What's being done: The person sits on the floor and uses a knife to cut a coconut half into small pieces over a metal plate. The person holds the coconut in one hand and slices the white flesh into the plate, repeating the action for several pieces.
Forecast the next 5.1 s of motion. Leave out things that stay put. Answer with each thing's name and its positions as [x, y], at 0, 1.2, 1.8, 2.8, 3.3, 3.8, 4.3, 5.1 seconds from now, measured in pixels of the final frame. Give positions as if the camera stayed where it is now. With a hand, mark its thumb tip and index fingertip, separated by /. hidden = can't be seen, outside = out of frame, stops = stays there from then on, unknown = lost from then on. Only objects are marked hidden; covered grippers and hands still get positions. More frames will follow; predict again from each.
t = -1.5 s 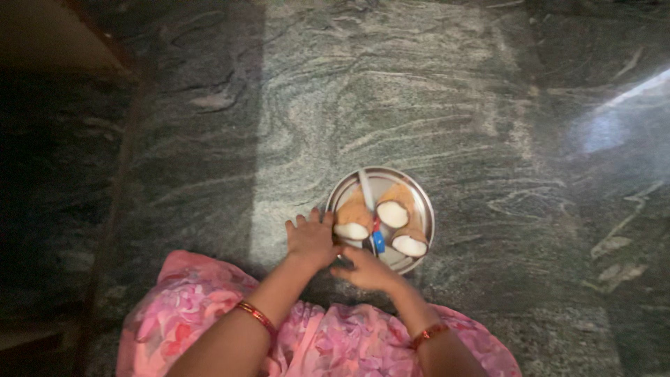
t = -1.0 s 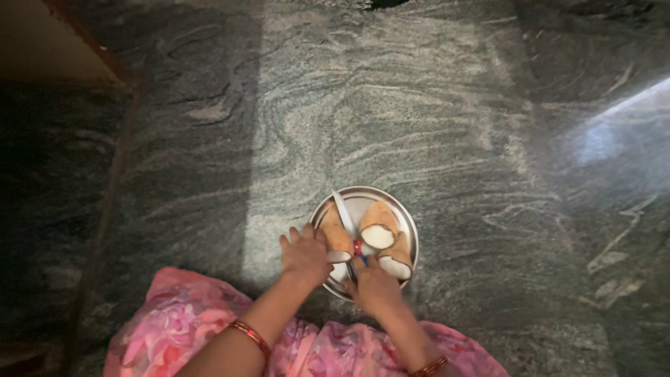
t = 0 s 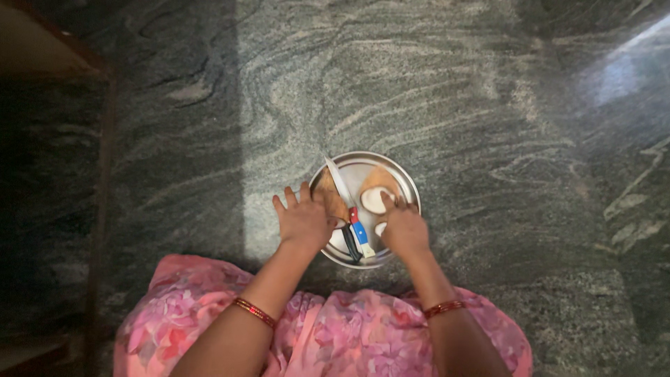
coconut half with long tuft: [330, 199] [328, 204] [291, 212] [184, 207] [244, 224] [235, 213] [236, 209] [274, 203]
round coconut half with thin fibre: [379, 192] [437, 184] stops
small conical coconut half: [389, 227] [441, 226] stops
knife with red and blue handle: [351, 208] [343, 201] [427, 170] [250, 298] [256, 300] [252, 287] [251, 284] [314, 241]
left hand: [334, 223]/[314, 190] [329, 237]/[339, 197] [235, 193]/[275, 161] [174, 148]/[236, 132] [279, 177]/[302, 171] [251, 165]/[281, 163] [238, 167]/[277, 160] [274, 158]/[290, 163]
right hand: [382, 225]/[383, 192] [350, 243]/[350, 196] [425, 182]/[439, 163] [357, 296]/[346, 244] [356, 297]/[340, 254] [335, 284]/[322, 247] [321, 282]/[313, 245] [350, 238]/[354, 217]

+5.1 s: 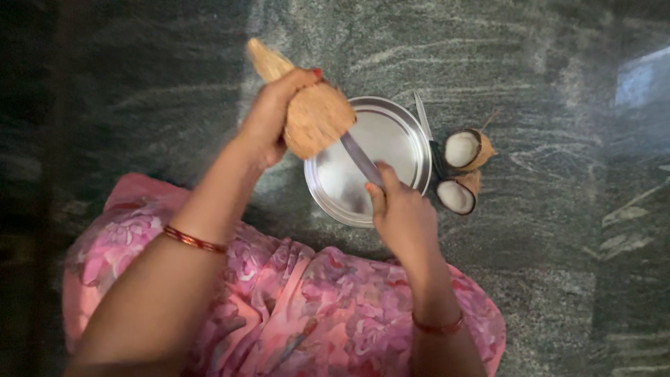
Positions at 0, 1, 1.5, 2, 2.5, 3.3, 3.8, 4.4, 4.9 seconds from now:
coconut half with long tuft: [315, 117] [312, 132] [304, 130] [295, 122] [305, 89] [316, 106] [316, 136] [316, 125] [316, 129]
knife with red and blue handle: [371, 174] [353, 188] [338, 186] [334, 196] [368, 173] [370, 174] [362, 191] [330, 202] [341, 194]
left hand: [309, 66]/[322, 79] [310, 99]/[328, 110] [297, 92]/[317, 101] [276, 83]/[306, 85] [271, 46]/[320, 64] [312, 73]/[324, 78] [320, 104]/[330, 110] [304, 97]/[329, 98] [308, 101]/[339, 111]
right hand: [366, 183]/[374, 162] [351, 185]/[366, 203] [340, 185]/[352, 214] [336, 182]/[340, 218] [370, 182]/[378, 191] [370, 177]/[383, 190] [355, 191]/[363, 200] [333, 186]/[333, 219] [340, 196]/[344, 220]

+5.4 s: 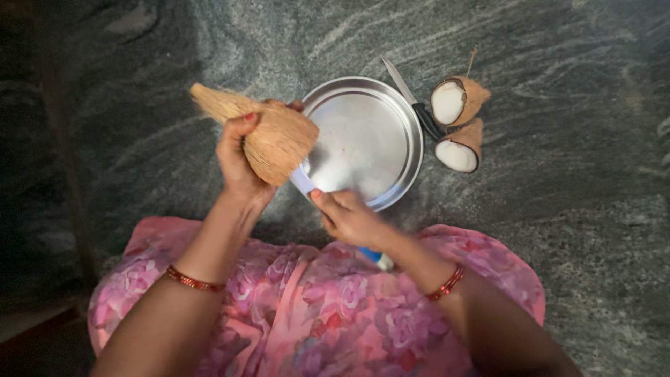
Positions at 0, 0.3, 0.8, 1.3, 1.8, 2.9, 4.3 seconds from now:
coconut half with long tuft: [276, 139] [282, 147] [288, 126] [242, 114] [262, 151] [203, 108] [243, 125]
knife with red and blue handle: [315, 195] [316, 200] [322, 181] [343, 155] [346, 179] [335, 158] [331, 188]
left hand: [249, 122]/[280, 109] [255, 122]/[287, 116] [269, 101]/[290, 100] [209, 78]/[258, 74] [258, 116]/[275, 118] [107, 62]/[204, 60] [199, 92]/[235, 80]
right hand: [317, 193]/[332, 226] [316, 200]/[337, 229] [316, 179]/[330, 198] [344, 160]/[367, 170] [351, 182]/[373, 189] [352, 172]/[343, 146] [337, 190]/[316, 174]

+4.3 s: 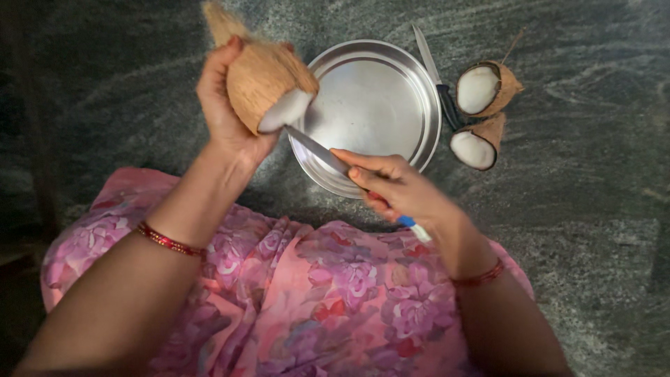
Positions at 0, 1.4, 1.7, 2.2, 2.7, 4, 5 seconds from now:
coconut half with long tuft: [269, 86] [270, 69] [277, 69] [292, 85] [303, 78] [299, 104] [271, 97]
knife with red and blue handle: [348, 171] [353, 181] [362, 176] [338, 187] [319, 199] [409, 157] [423, 146]
strip of white coconut flesh: hidden [305, 93] [311, 93] [319, 100] [325, 106] [322, 112] [339, 135]
left hand: [230, 40]/[268, 36] [221, 23]/[256, 16] [232, 25]/[276, 22] [259, 48]/[289, 43] [275, 45]/[292, 42] [278, 66]/[296, 67] [351, 158]/[355, 129]
right hand: [355, 173]/[334, 154] [354, 204]/[343, 161] [360, 199]/[351, 157] [331, 192]/[330, 157] [311, 185]/[318, 156] [396, 152]/[414, 141] [400, 151]/[407, 139]

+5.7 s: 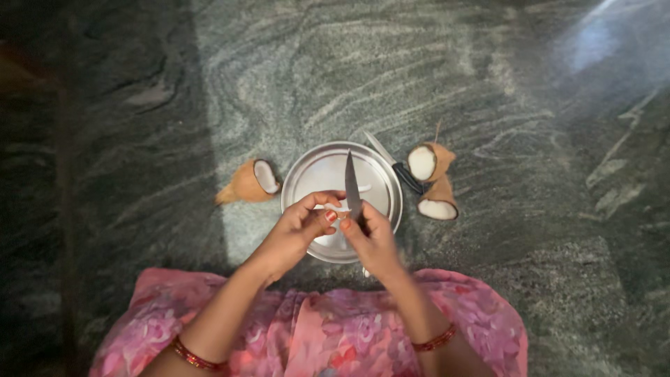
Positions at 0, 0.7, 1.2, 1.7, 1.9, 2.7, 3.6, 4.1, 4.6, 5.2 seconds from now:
strip of white coconut flesh: [334, 207] [340, 207] [344, 212] [342, 211] [342, 211] [344, 211] [346, 211] [346, 210] [348, 213] [306, 204]
left hand: [334, 213]/[341, 209] [337, 214]/[343, 209] [341, 219]/[349, 213] [339, 217]/[347, 210] [340, 218]/[348, 212] [341, 218]/[349, 211] [345, 219]/[350, 214] [343, 215]/[350, 211] [342, 224]/[349, 220] [329, 209]/[334, 205]
right hand: [346, 219]/[344, 221] [340, 220]/[341, 221] [339, 221]/[342, 215] [338, 221]/[339, 225] [337, 221]/[341, 222] [340, 220]/[343, 225] [343, 220]/[342, 219] [344, 218]/[342, 225] [349, 224]/[346, 229] [363, 197]/[350, 219]

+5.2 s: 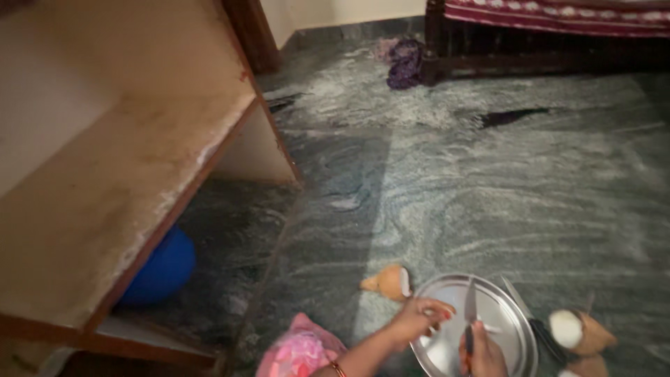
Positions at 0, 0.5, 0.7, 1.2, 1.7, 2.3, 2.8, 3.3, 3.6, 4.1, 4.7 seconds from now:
knife with red and blue handle: [470, 327] [481, 344] [477, 335] [480, 322] [477, 321] [479, 318] [479, 320] [477, 321] stops
strip of white coconut flesh: [430, 312] [430, 312] [427, 312] [468, 307] [470, 313] [468, 312] [471, 315] stops
left hand: [450, 324]/[454, 325] [446, 323]/[444, 317] [446, 322]/[441, 318] [465, 309]/[470, 308] [466, 315]/[472, 314] [463, 314]/[471, 310] [467, 317]/[474, 314] [463, 316]/[473, 313] [464, 320]/[472, 317] stops
right hand: [482, 332]/[462, 350] [471, 337]/[474, 333] [468, 334]/[476, 337] [468, 325]/[465, 325] [468, 323]/[459, 333] [476, 321]/[464, 327] [475, 320]/[463, 329] [489, 322]/[466, 341] [469, 323]/[462, 328] [478, 320]/[465, 342] [470, 322]/[461, 333]

